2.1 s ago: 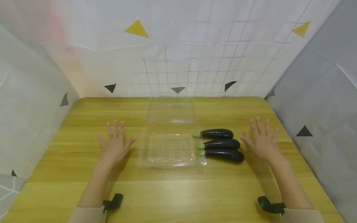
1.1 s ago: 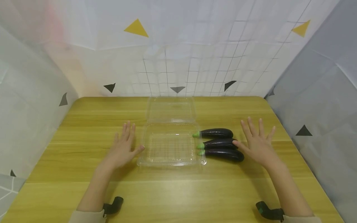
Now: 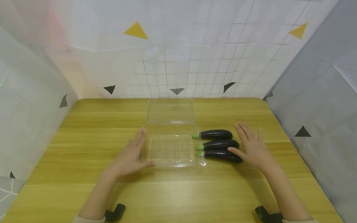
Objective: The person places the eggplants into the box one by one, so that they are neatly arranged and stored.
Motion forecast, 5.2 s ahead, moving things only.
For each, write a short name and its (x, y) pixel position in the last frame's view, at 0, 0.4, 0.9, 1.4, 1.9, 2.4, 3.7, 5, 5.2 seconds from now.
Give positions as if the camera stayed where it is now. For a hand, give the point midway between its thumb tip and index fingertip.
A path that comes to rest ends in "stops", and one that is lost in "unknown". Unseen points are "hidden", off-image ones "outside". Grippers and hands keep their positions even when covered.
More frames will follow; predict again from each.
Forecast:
dark purple eggplant: (222, 155) (222, 155) (222, 155) (222, 155) (222, 155) (222, 155) (229, 140) (206, 135) (203, 135)
right hand: (236, 137) (232, 139) (234, 146) (234, 151) (233, 155) (231, 158) (240, 143) (217, 137) (215, 137)

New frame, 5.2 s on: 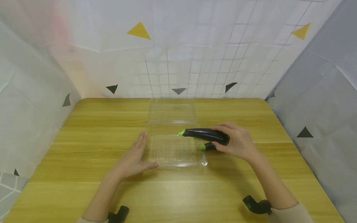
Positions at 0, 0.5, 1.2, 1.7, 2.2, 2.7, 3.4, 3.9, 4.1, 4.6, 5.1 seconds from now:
dark purple eggplant: (205, 134) (196, 134) (189, 132) (182, 133) (176, 134) (173, 134) (173, 136) stops
right hand: (216, 136) (208, 136) (200, 135) (192, 134) (186, 135) (184, 135) (184, 136) (184, 137) (184, 138) (185, 139) (194, 139)

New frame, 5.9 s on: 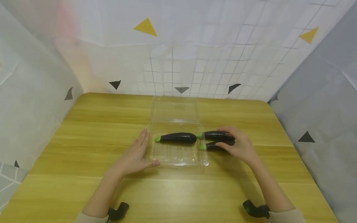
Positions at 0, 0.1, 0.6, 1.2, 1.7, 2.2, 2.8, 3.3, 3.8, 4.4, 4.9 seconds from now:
dark purple eggplant: (221, 146) (221, 146) (221, 146) (221, 146) (221, 146) (221, 146) (223, 147) (229, 144) (231, 135) (218, 133) (210, 133)
right hand: (221, 138) (222, 139) (224, 140) (227, 140) (230, 142) (230, 145) (233, 148) (239, 147) (241, 140) (228, 137) (221, 137)

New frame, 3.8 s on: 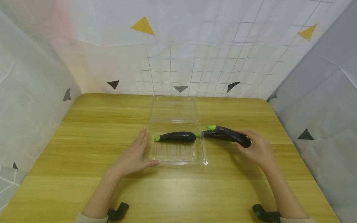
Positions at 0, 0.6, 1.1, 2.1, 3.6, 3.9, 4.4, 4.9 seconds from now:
dark purple eggplant: (230, 134) (217, 132) (210, 132) (201, 132) (179, 141) (178, 142) (176, 145) (175, 147)
right hand: (241, 139) (227, 136) (220, 136) (211, 136) (191, 142) (189, 144) (187, 146) (186, 149)

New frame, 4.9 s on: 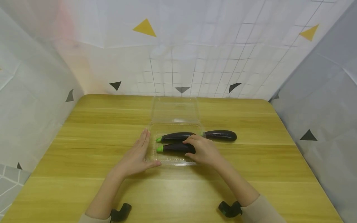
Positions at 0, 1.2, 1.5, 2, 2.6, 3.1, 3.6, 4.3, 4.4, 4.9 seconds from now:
dark purple eggplant: (218, 135) (218, 135) (218, 135) (218, 135) (218, 135) (218, 135) (217, 135) (219, 134) (221, 132) (222, 128)
right hand: (188, 149) (189, 143) (189, 143) (189, 144) (207, 133) (218, 132) (220, 134) (227, 136) (229, 134) (231, 132)

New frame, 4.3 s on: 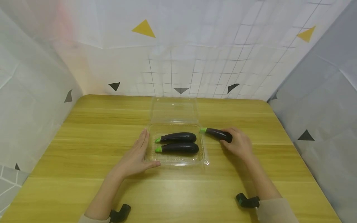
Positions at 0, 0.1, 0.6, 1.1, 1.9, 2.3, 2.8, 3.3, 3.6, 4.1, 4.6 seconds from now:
dark purple eggplant: (218, 134) (220, 132) (221, 129) (217, 128) (213, 127) (206, 127) (191, 136) (182, 141) (177, 147) (176, 154) (177, 157)
right hand: (226, 136) (228, 135) (229, 132) (225, 132) (222, 131) (213, 130) (199, 138) (191, 143) (185, 149) (185, 154) (185, 155)

